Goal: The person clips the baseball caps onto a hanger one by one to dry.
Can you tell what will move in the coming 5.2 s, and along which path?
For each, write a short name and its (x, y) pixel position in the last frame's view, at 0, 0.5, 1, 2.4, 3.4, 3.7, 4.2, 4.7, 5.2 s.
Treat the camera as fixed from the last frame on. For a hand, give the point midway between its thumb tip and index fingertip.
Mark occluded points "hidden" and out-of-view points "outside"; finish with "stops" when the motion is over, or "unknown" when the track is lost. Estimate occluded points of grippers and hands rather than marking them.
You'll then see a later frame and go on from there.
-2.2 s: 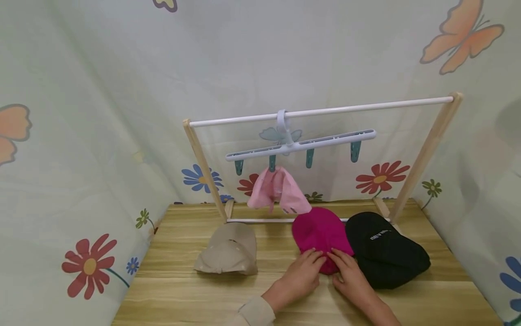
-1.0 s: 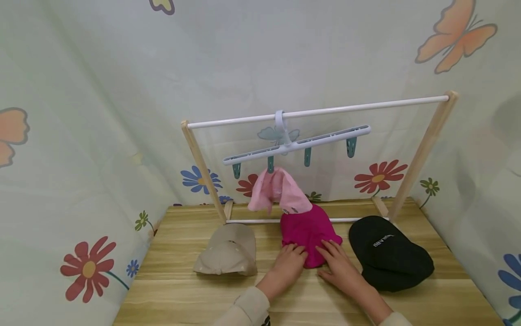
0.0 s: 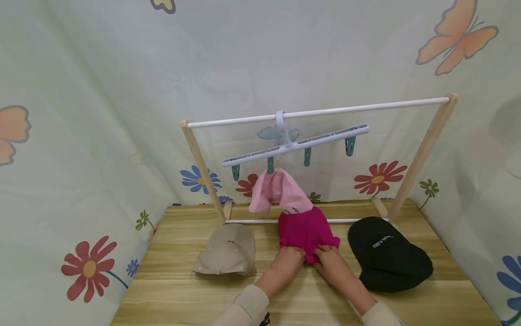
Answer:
left hand: (306, 256) (303, 258) (302, 255) (297, 252) (308, 238) (308, 237) (306, 233) (306, 230) (306, 226)
right hand: (316, 256) (318, 255) (319, 257) (317, 250) (323, 235) (324, 234) (322, 230) (322, 227) (323, 225)

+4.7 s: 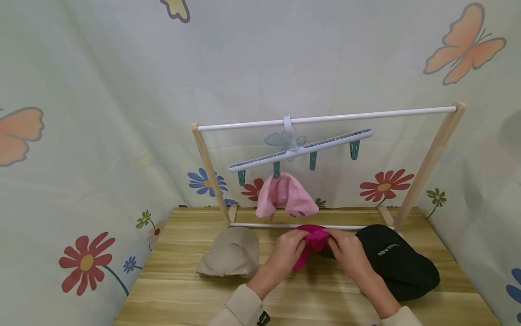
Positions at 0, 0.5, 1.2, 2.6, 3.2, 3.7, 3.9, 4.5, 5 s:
magenta baseball cap: (313, 242) (316, 245) (316, 244) (319, 238) (325, 234) (326, 230) (326, 228) (330, 221) (334, 214)
left hand: (310, 235) (310, 230) (308, 223) (311, 216) (314, 214) (316, 211) (316, 209) (321, 203) (324, 197)
right hand: (327, 232) (327, 229) (328, 227) (332, 219) (338, 213) (339, 209) (340, 206) (345, 199) (347, 192)

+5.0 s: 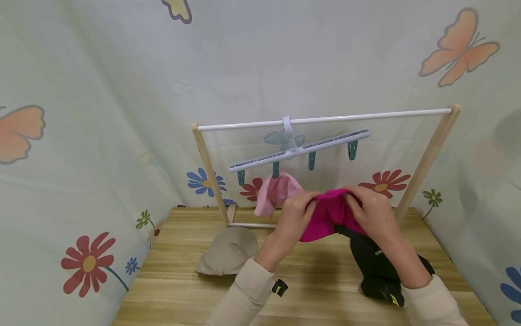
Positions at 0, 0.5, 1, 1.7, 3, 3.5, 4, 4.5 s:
magenta baseball cap: (332, 214) (336, 203) (344, 191) (339, 191) (334, 194) (334, 195) (337, 198) (336, 201)
left hand: (322, 197) (326, 188) (332, 176) (327, 167) (314, 166) (311, 159) (314, 156) (320, 156)
right hand: (345, 192) (348, 180) (354, 167) (345, 167) (341, 171) (341, 173) (343, 175) (341, 178)

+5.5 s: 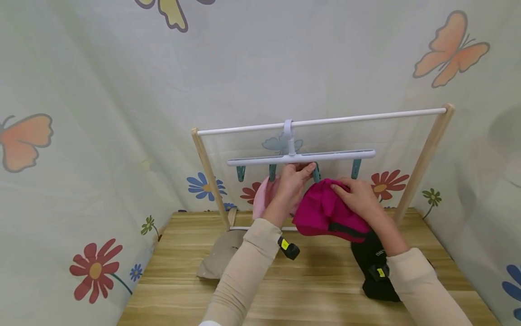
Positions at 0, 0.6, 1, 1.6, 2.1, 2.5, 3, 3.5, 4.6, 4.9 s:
magenta baseball cap: (329, 209) (324, 210) (321, 208) (317, 205) (318, 204) (316, 204) (319, 204) (322, 204) (325, 198) (325, 198)
left hand: (317, 163) (316, 164) (316, 165) (315, 166) (315, 166) (314, 166) (315, 167) (315, 166) (309, 180) (308, 192)
right hand: (334, 184) (328, 185) (326, 185) (324, 182) (323, 182) (323, 182) (324, 183) (327, 184) (343, 195) (350, 201)

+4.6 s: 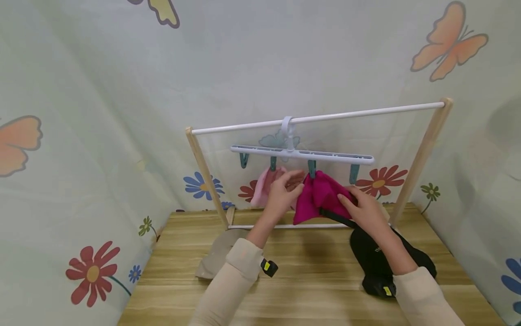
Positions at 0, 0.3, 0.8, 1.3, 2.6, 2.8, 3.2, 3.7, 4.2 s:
left hand: (307, 178) (306, 189) (300, 208) (294, 223) (320, 253) (326, 255) (338, 264) (359, 278) (384, 282)
right hand: (341, 192) (348, 198) (355, 212) (352, 228) (340, 243) (345, 244) (360, 246) (387, 252) (409, 263)

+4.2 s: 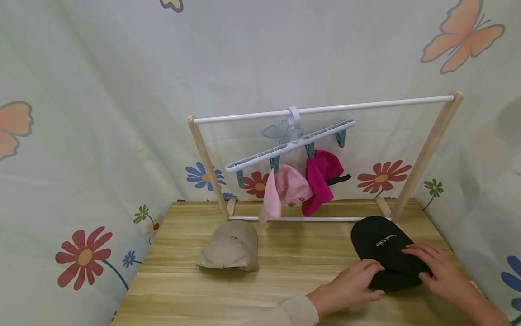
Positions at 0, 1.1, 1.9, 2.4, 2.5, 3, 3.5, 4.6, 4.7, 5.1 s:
left hand: (384, 276) (402, 272) (400, 266) (394, 259) (392, 258) (383, 255) (379, 245) (371, 227) (370, 226) (366, 224)
right hand: (410, 258) (408, 263) (404, 263) (406, 260) (406, 258) (405, 253) (405, 246) (403, 230) (401, 227) (400, 225)

